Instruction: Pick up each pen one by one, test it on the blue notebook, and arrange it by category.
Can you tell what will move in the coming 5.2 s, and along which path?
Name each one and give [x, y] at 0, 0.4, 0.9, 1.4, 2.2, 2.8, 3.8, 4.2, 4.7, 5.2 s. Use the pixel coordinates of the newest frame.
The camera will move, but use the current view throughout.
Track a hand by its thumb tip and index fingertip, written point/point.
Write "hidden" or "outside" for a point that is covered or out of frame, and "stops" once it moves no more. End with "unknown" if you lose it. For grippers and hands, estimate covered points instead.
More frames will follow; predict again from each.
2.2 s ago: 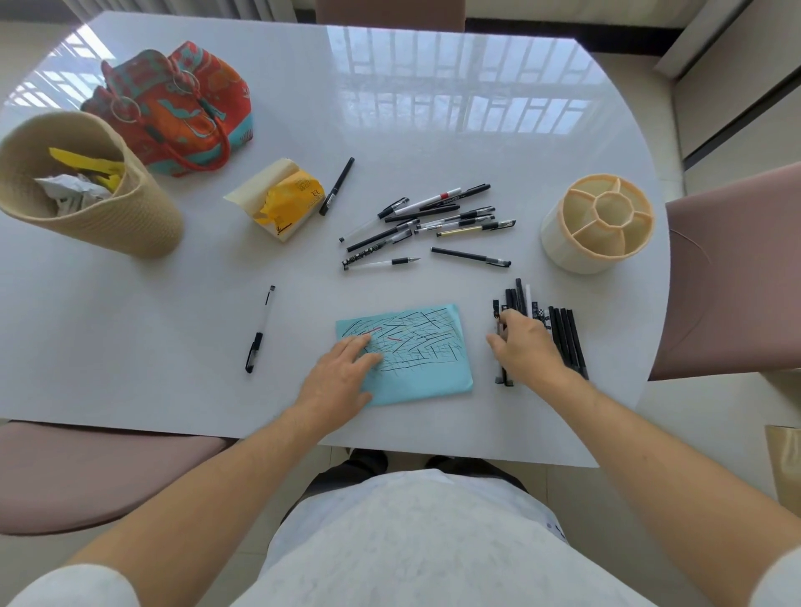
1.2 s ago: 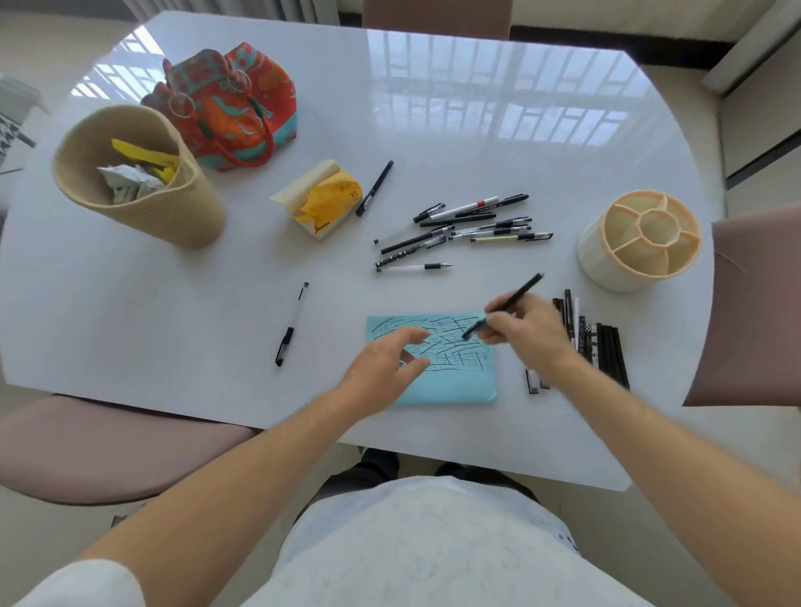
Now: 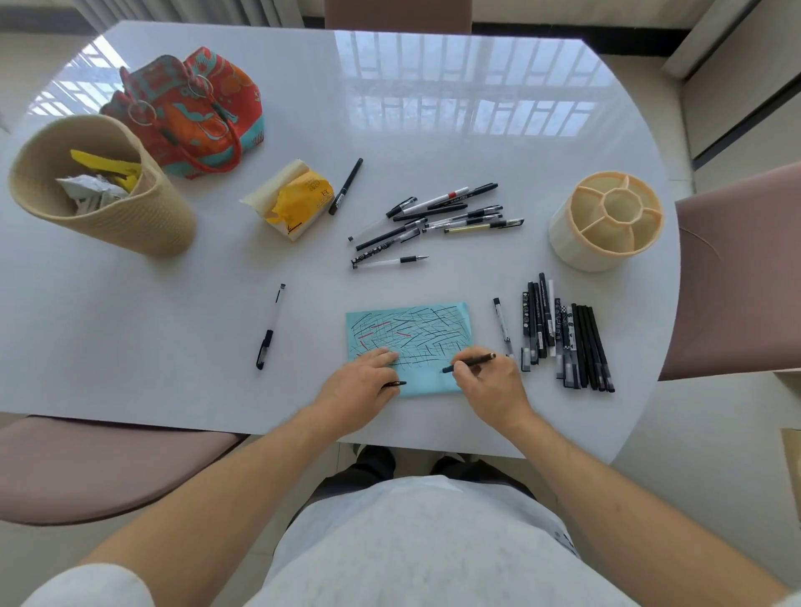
black capped pen: [469, 363] [477, 354] [478, 350] [405, 347] [269, 332] stops
clear capless pen with black grip: [392, 262] [392, 262] [392, 262] [392, 262] [430, 260] [644, 348] [465, 361] [521, 339] [488, 332] [508, 321]
left hand: [397, 383]/[395, 381] [403, 381]/[403, 376] [407, 373]/[405, 367] [370, 374]/[372, 381] [260, 362]/[244, 391] [393, 378]/[391, 358] [392, 389]/[393, 359] [391, 389]/[393, 360] [363, 378]/[363, 355] [356, 392]/[362, 360]
right hand: [460, 365]/[452, 370] [468, 355]/[462, 353] [468, 352]/[462, 353] [391, 350]/[388, 358] [434, 273]/[430, 271] [620, 341]/[616, 342] [449, 365]/[442, 363] [504, 337]/[502, 337] [475, 342]/[503, 356] [506, 228]/[497, 224]

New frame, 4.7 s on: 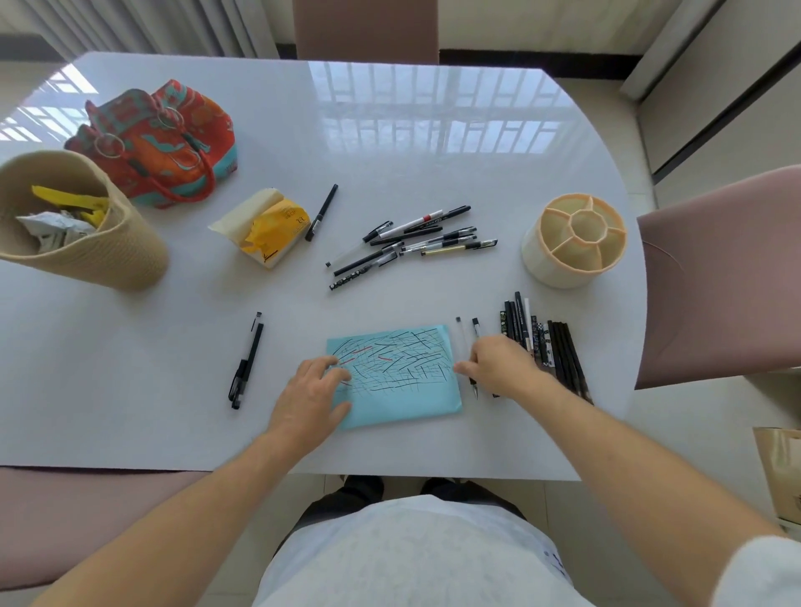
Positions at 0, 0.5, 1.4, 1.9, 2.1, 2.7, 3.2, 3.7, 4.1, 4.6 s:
clear capless pen with black grip: [467, 354] [486, 343] [486, 343] [486, 343] [486, 343] [486, 343] [486, 343] [486, 343] [486, 343] hidden
cream-yellow pen with black cap: [459, 248] [457, 247] [460, 373] [473, 376] [463, 380] [487, 372] [456, 380] [444, 376] [507, 343] [474, 350]
left hand: [345, 406]/[345, 382] [339, 420]/[343, 386] [422, 393]/[427, 399] [395, 406]/[393, 403] [396, 408]/[393, 404] [401, 398]/[399, 395] [418, 399]/[418, 394] [413, 402]/[411, 404] [400, 382]/[397, 364] [349, 401]/[354, 380]
right hand: [456, 363]/[484, 375] [480, 249]/[472, 246] [443, 375]/[437, 378] [459, 379]/[453, 373] [450, 384]/[441, 379] [474, 373]/[469, 374] [441, 381]/[438, 384] [429, 377]/[427, 387] [500, 342]/[498, 342] [471, 354]/[478, 339]

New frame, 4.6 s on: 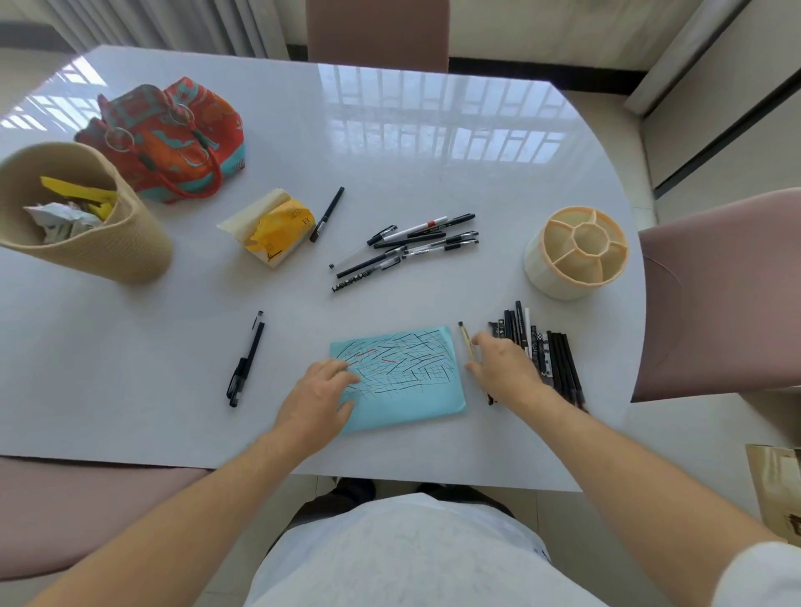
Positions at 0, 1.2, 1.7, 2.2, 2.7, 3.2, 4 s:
clear pen with black cap: [442, 242] [462, 360] [469, 398] [471, 392] [460, 395] [466, 387] [412, 371]
left hand: [348, 403]/[353, 382] [401, 380]/[408, 369] [425, 407]/[421, 414] [384, 409]/[383, 405] [381, 413]/[378, 413] [384, 407]/[384, 403] [367, 392]/[365, 390]
right hand: [470, 361]/[478, 346] [455, 367]/[449, 365] [453, 394]/[449, 402] [454, 393]/[447, 387] [445, 397]/[437, 397] [451, 385]/[443, 388] [399, 373]/[398, 377]

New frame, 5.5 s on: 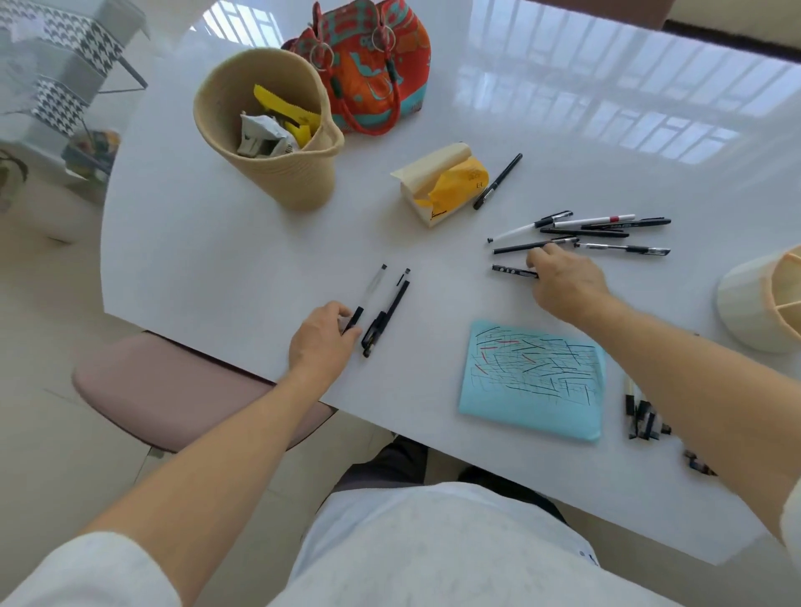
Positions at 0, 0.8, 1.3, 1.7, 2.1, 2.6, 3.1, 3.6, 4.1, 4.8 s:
black pen with white pattern: [526, 273] [639, 426] [649, 433] [612, 419] [639, 427] [626, 431] [646, 405] [637, 383] [623, 390] [623, 390]
clear pen with black cap: [623, 248] [623, 248] [623, 248] [623, 248] [623, 248] [623, 248] [623, 248] [623, 248] [623, 248] [631, 311]
left hand: [356, 327]/[346, 317] [575, 424]/[564, 430] [534, 427]/[523, 425] [530, 427]/[514, 427] [532, 426]/[520, 428] [557, 419]/[549, 423] [580, 415]/[569, 411] [480, 392]/[490, 370] [463, 391]/[477, 365] [476, 374]/[484, 362]
right hand: [548, 278]/[536, 265] [605, 412]/[599, 421] [612, 421]/[609, 416] [582, 411]/[577, 405] [602, 417]/[601, 414] [594, 419]/[591, 417] [614, 385]/[606, 392] [618, 382]/[626, 362] [641, 303]/[640, 288] [621, 328]/[623, 323]

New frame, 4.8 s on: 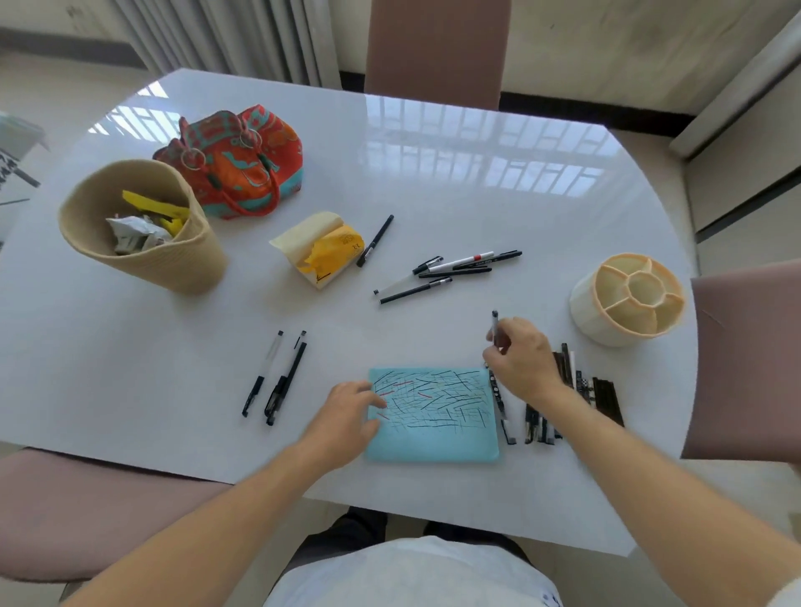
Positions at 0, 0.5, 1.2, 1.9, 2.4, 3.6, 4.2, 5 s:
black pen with white pattern: [499, 403] [499, 403] [499, 403] [499, 403] [499, 403] [499, 403] [495, 398] [515, 393]
clear pen with black cap: [497, 333] [506, 397] [547, 419] [503, 440] [502, 435] [538, 373] [514, 378] [522, 386]
left hand: [377, 418]/[385, 405] [468, 411]/[479, 398] [381, 439]/[382, 439] [407, 455]/[411, 450] [427, 447]/[429, 441] [406, 423]/[409, 405] [381, 426]/[383, 411] [347, 422]/[353, 407]
right hand: [493, 350]/[493, 345] [508, 398]/[503, 398] [529, 417]/[521, 417] [488, 443]/[483, 445] [480, 437]/[478, 437] [532, 374]/[534, 365] [497, 407]/[506, 393] [434, 301]/[420, 294]

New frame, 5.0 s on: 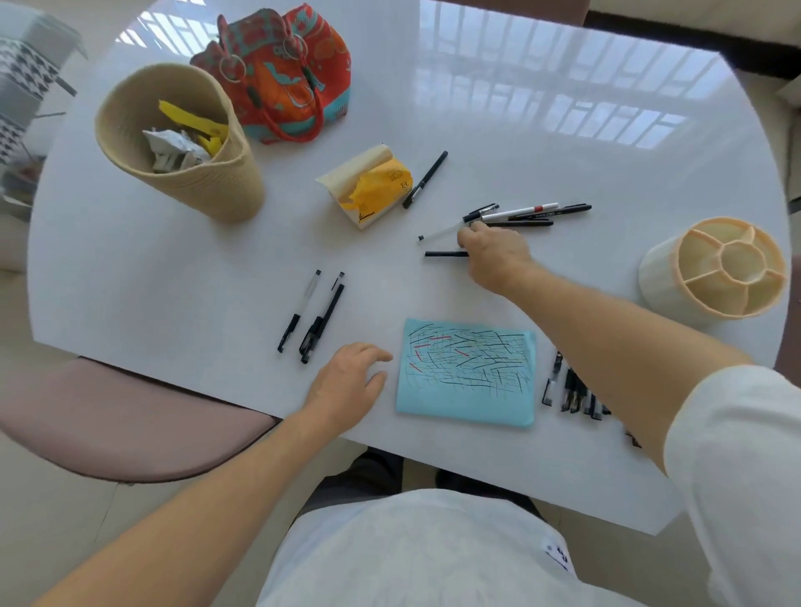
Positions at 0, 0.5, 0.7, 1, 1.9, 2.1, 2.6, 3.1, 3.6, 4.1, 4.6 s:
black pen with clear cap: [461, 254] [520, 361] [527, 397] [656, 412] [555, 405] [559, 407] [550, 400] [524, 398] [589, 357] [560, 370] [560, 370]
left hand: [380, 371]/[388, 357] [466, 379]/[477, 380] [472, 402]/[465, 414] [412, 376]/[406, 377] [439, 398]/[436, 399] [439, 400]/[435, 402] [456, 398]/[456, 398] [473, 403]/[471, 405] [462, 380]/[471, 356] [405, 379]/[413, 356] [392, 374]/[407, 359]
right hand: [483, 254]/[468, 244] [494, 364]/[486, 372] [502, 393]/[493, 399] [631, 400]/[621, 405] [541, 404]/[531, 408] [546, 406]/[535, 407] [534, 401]/[527, 400] [506, 399]/[501, 400] [579, 360]/[583, 365] [559, 315]/[563, 315] [530, 239]/[518, 224]

